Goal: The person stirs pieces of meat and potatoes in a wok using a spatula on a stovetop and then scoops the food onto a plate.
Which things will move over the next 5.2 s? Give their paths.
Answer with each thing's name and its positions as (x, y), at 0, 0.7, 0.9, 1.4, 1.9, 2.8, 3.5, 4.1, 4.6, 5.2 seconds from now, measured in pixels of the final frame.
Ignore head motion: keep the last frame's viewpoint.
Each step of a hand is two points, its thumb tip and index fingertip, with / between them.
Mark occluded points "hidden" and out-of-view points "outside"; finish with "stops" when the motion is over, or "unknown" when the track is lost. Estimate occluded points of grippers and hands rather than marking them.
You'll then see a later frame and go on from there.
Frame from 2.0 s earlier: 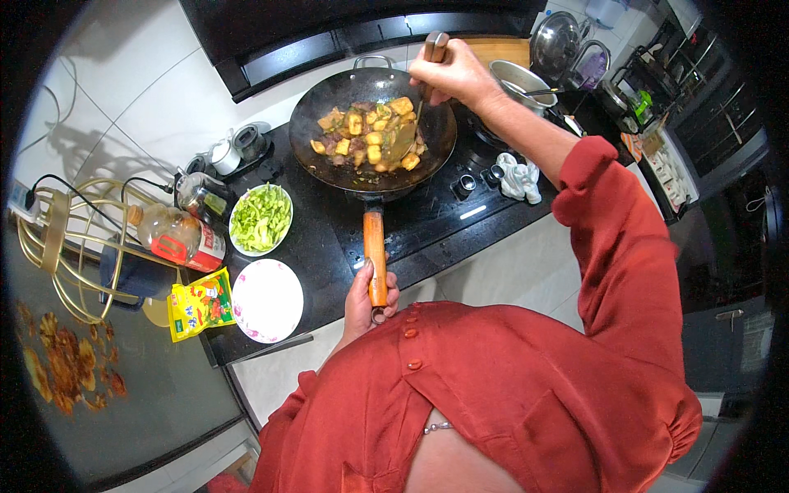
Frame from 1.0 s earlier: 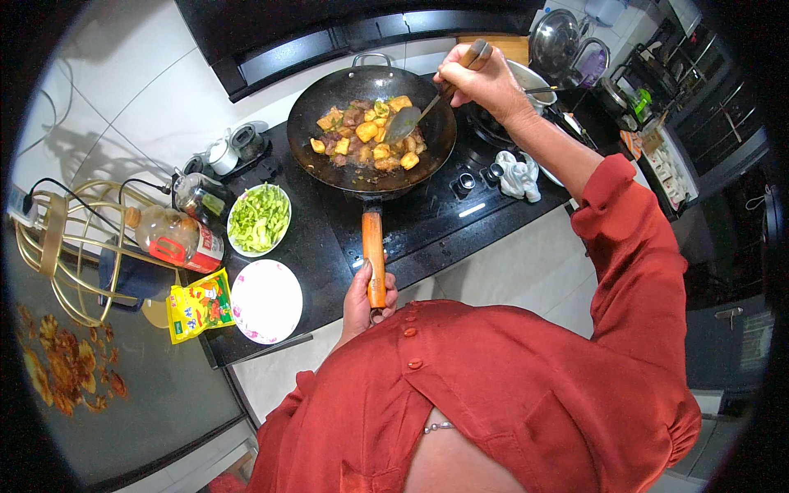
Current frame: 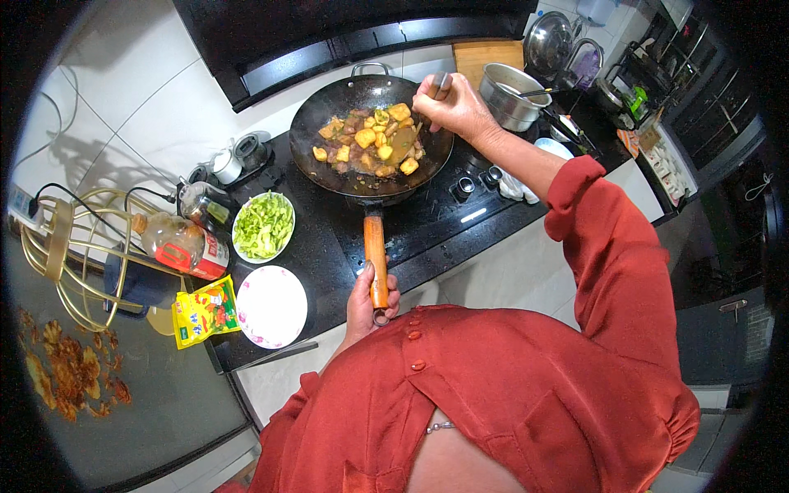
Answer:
metal spatula with wooden handle: (423, 121) (440, 123) (433, 122) (422, 106) (446, 97) (435, 127) (427, 115) (425, 111) (441, 117) (450, 110)
left hand: (366, 264)/(386, 260) (365, 266)/(384, 261) (367, 264)/(386, 259) (364, 266)/(381, 261) (362, 266)/(377, 268) (361, 264)/(377, 273) (361, 264)/(378, 274) (359, 263)/(382, 280) (359, 263)/(381, 279) (366, 267)/(378, 271)
right hand: (418, 100)/(425, 109) (459, 92)/(454, 100) (445, 102)/(440, 109) (431, 90)/(428, 97) (450, 65)/(450, 74) (445, 109)/(445, 117) (434, 103)/(432, 107) (438, 104)/(435, 107) (456, 112)/(453, 116) (462, 91)/(460, 100)

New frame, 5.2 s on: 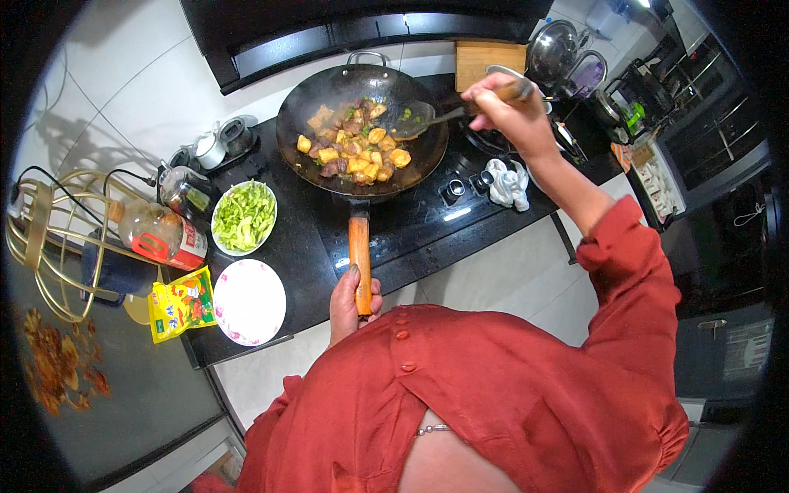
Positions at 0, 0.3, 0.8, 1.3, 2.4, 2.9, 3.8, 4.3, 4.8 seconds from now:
metal spatula with wooden handle: (456, 112) (436, 139) (449, 145) (436, 131) (435, 128) (456, 117) (453, 87) (405, 148) (387, 147)
right hand: (471, 94)/(468, 103) (452, 139)/(449, 141) (467, 125)/(463, 133) (459, 117)/(452, 121) (457, 115)/(450, 122) (461, 69)/(463, 85) (462, 76)/(463, 75) (419, 160)/(404, 148) (405, 168)/(393, 157)

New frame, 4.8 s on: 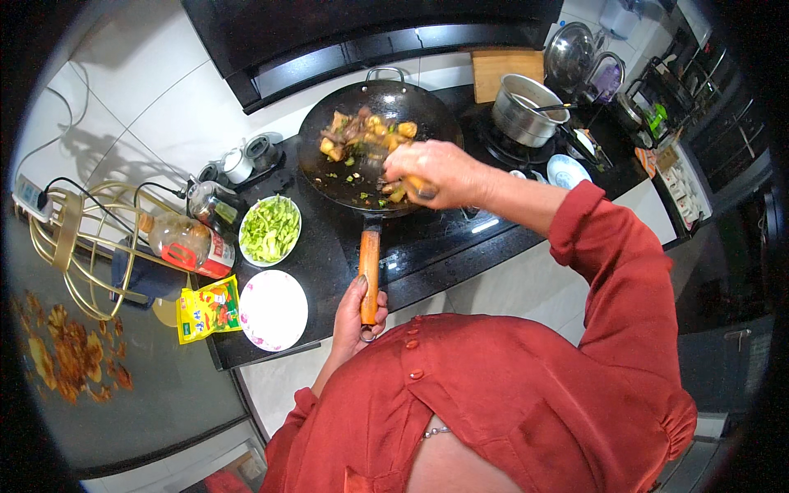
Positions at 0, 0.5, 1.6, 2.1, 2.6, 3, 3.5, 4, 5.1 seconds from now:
metal spatula with wooden handle: (393, 166) (385, 107) (397, 106) (394, 135) (394, 143) (461, 138) (384, 162) (420, 114) (407, 134)
right hand: (412, 186)/(399, 175) (401, 124)/(392, 114) (393, 77)/(399, 81) (426, 87)/(423, 103) (434, 103)/(426, 123) (451, 78)/(463, 104) (393, 192)/(395, 186) (439, 107)/(436, 104) (428, 146)/(421, 137)

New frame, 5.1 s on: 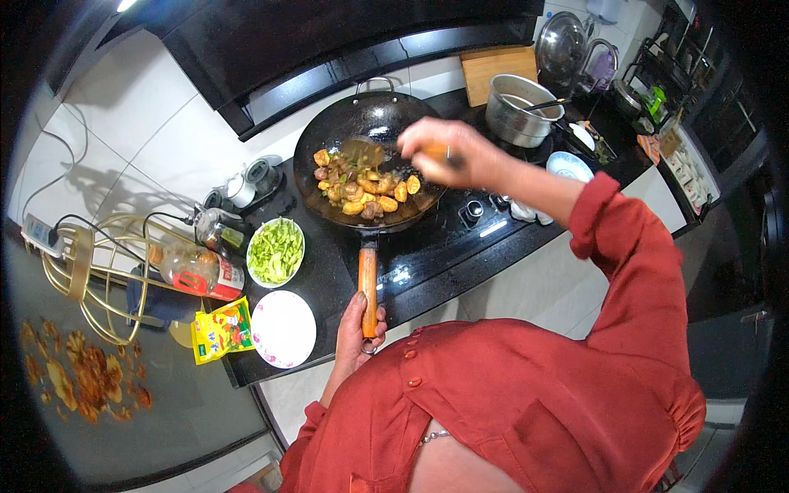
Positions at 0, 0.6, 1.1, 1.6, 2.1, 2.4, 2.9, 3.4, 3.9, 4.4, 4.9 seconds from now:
metal spatula with wooden handle: (401, 150) (379, 198) (380, 197) (462, 129) (404, 158) (434, 107) (396, 142) (393, 198) (414, 234) (387, 122) (411, 123)
left hand: (362, 296)/(369, 295) (363, 294)/(372, 290) (367, 293)/(376, 289) (364, 294)/(376, 290) (363, 294)/(374, 290) (363, 295)/(373, 289) (355, 295)/(363, 293) (348, 294)/(357, 290) stops
right hand: (422, 161)/(415, 152) (418, 222)/(388, 216) (399, 211)/(389, 204) (456, 82)/(463, 89) (426, 172)/(419, 162) (448, 87)/(444, 86) (422, 158)/(409, 152) (441, 231)/(418, 229) (471, 273)/(444, 267) (397, 105)/(396, 108) (419, 96)/(419, 101)

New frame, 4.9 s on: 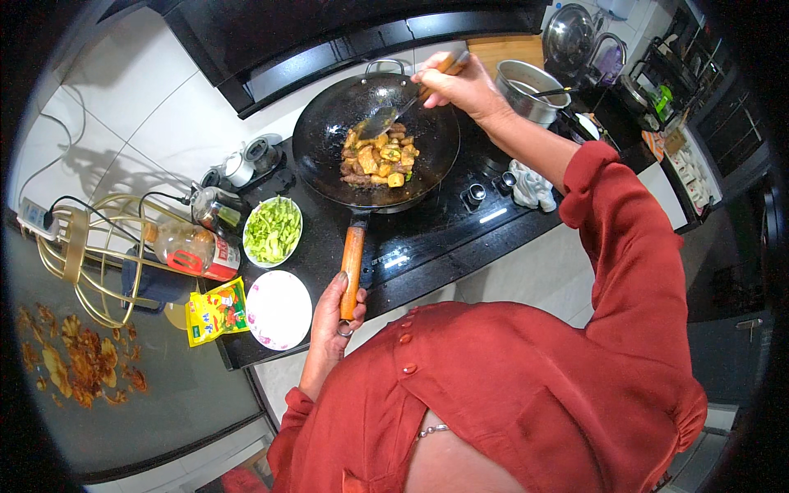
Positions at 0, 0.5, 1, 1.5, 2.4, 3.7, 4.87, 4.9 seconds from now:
metal spatula with wooden handle: (412, 101) (432, 134) (416, 108) (454, 152) (454, 158) (446, 133) (411, 162) (413, 162)
right hand: (420, 74)/(420, 80) (456, 110)/(451, 116) (421, 90)/(419, 99) (484, 145)/(476, 146) (472, 133)/(467, 138) (468, 119)/(462, 121) (434, 153)/(426, 153) (438, 158)/(431, 158)

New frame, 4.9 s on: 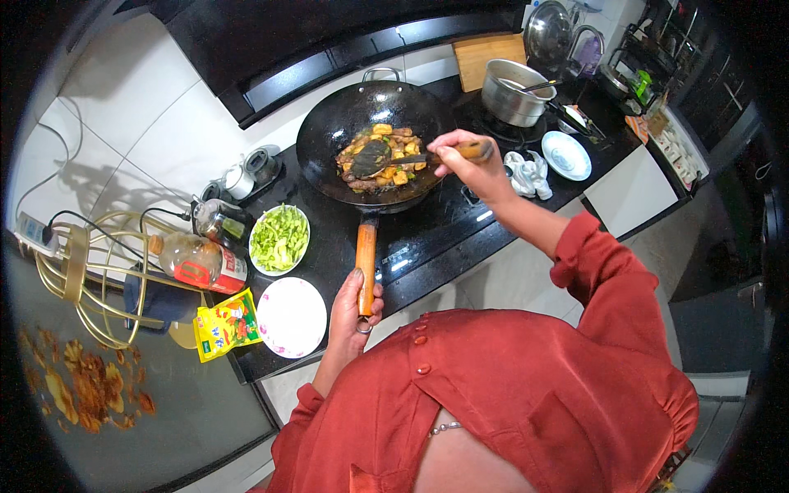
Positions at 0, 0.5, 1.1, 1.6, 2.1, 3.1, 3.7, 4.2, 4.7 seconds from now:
metal spatula with wooden handle: (419, 158) (451, 168) (430, 131) (413, 181) (409, 196) stops
shallow blue and white dish: (566, 155) (566, 155) (566, 155) (566, 155) (566, 155) (566, 155) (571, 162) (547, 240) (489, 288)
left hand: (357, 271)/(367, 274) (358, 270)/(370, 276) (372, 309)/(380, 308) (379, 313)/(386, 313) (404, 325)/(407, 335) (465, 325)/(461, 334) (475, 300)/(473, 305) (518, 270)/(505, 266) (482, 328)/(474, 316)
right hand: (443, 151)/(436, 151) (482, 161)/(475, 162) (454, 119)/(448, 121) (441, 218)/(423, 198) (465, 288)/(464, 291) (579, 179)/(569, 185) (577, 186)/(566, 188) (559, 247)/(548, 251) (512, 225)/(501, 220)

